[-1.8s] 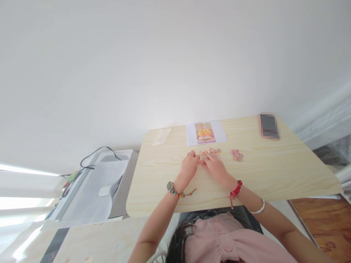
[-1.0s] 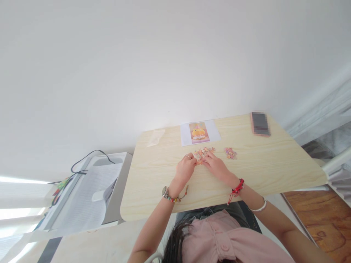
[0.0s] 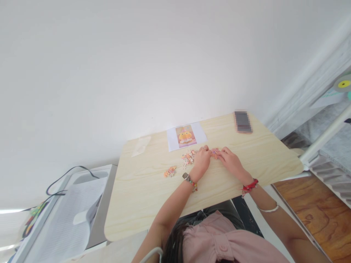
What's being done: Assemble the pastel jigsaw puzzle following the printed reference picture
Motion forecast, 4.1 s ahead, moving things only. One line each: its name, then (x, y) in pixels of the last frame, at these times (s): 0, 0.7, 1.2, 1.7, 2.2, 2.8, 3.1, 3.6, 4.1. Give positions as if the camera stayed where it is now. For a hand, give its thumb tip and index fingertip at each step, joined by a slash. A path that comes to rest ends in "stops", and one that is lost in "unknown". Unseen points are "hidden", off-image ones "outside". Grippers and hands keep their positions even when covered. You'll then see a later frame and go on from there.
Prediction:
orange puzzle piece: hidden hidden hidden (214, 161) (211, 164) (176, 168) hidden hidden hidden
left hand: (210, 155)/(211, 156) (196, 162)/(198, 162) (210, 155)/(212, 156) (212, 159)/(215, 159) (210, 162)/(209, 162) (164, 180)/(165, 179) (173, 173)/(176, 169) (181, 170)/(183, 172) (184, 172)/(186, 173)
right hand: (218, 156)/(216, 157) (221, 157)/(219, 156) (219, 158)/(216, 155) (217, 165)/(218, 164) (217, 164)/(215, 164) (178, 170)/(179, 172) (192, 169)/(191, 169) (189, 170)/(189, 171) (192, 171)/(193, 172)

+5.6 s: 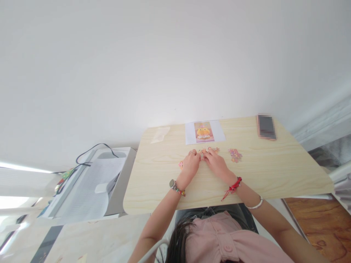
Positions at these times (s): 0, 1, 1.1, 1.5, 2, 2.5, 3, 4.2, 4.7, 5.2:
green puzzle piece: hidden hidden (202, 156) (202, 156) (203, 159) (223, 159) (238, 154) hidden hidden hidden
left hand: (199, 158)/(199, 159) (178, 164)/(178, 163) (183, 162)/(184, 159) (199, 157)/(199, 156) (200, 160)/(199, 161) (219, 157)/(218, 158) (211, 152)/(212, 152) (212, 164)/(209, 161) (209, 163)/(209, 161) (230, 157)/(231, 156)
right hand: (205, 158)/(204, 157) (198, 160)/(196, 162) (206, 159)/(204, 161) (209, 158)/(207, 159) (207, 160)/(202, 157) (225, 161)/(222, 158) (240, 156)/(235, 151) (218, 157)/(214, 157) (217, 160)/(214, 160) (242, 156)/(239, 157)

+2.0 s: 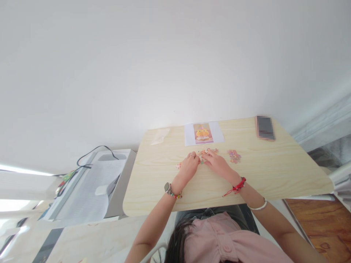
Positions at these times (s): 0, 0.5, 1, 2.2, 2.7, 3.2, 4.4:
green puzzle piece: (202, 160) (222, 160) (238, 155) hidden hidden hidden hidden
left hand: (199, 161)/(199, 162) (218, 158)/(218, 159) (210, 153)/(211, 153) (212, 165)/(209, 162) (209, 164)/(209, 162) (229, 158)/(230, 157) (200, 159)/(200, 159)
right hand: (206, 162)/(202, 158) (225, 162)/(221, 159) (239, 157)/(234, 152) (217, 159)/(213, 158) (216, 162)/(214, 161) (241, 157)/(238, 158) (207, 157)/(206, 158)

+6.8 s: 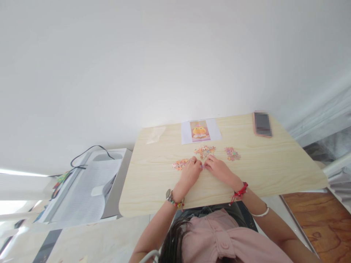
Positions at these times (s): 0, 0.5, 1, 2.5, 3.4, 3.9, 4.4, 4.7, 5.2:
purple puzzle piece: (204, 167) (230, 156) hidden hidden hidden hidden hidden hidden hidden
left hand: (200, 168)/(201, 166) (229, 158)/(229, 155) (204, 162)/(203, 158) (175, 169)/(176, 168) (208, 159)/(209, 161) (207, 161)/(206, 161) (205, 161)/(206, 161) (211, 160)/(212, 161) (225, 152)/(226, 152)
right hand: (206, 166)/(206, 168) (233, 157)/(232, 158) (227, 158)/(224, 158) (197, 162)/(196, 164) (214, 162)/(215, 163) (215, 162)/(214, 163) (213, 159)/(212, 161) (221, 159)/(219, 162) (238, 152)/(236, 153)

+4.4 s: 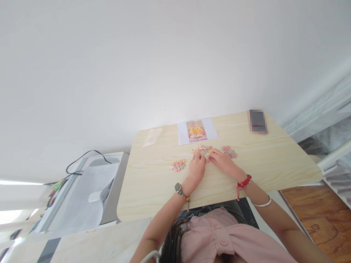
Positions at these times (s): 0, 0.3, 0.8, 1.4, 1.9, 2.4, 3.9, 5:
left hand: (203, 161)/(204, 161) (209, 160)/(210, 161) (223, 151)/(223, 151) (199, 157)/(199, 157) (201, 159)/(202, 158) (204, 160)/(205, 159) (209, 150)/(210, 149) (203, 158)/(204, 160)
right hand: (211, 159)/(210, 161) (218, 159)/(216, 161) (235, 150)/(233, 151) (209, 155)/(207, 155) (210, 157)/(209, 159) (214, 158)/(213, 158) (241, 152)/(239, 153) (211, 159)/(208, 157)

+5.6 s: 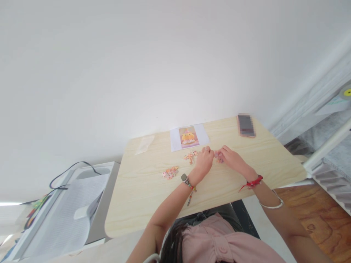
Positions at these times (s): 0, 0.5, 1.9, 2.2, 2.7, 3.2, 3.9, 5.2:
left hand: (211, 156)/(212, 156) (195, 155)/(196, 155) (171, 170)/(172, 171) (166, 174)/(168, 175) (166, 174)/(169, 173) (191, 166)/(192, 167) (191, 170)/(192, 170) (195, 165)/(195, 164)
right hand: (220, 156)/(218, 156) (225, 153)/(223, 153) (185, 165)/(184, 166) (189, 166)/(187, 167) (197, 161)/(194, 162) (196, 163)/(195, 164) (198, 168)/(197, 168) (200, 165)/(200, 167)

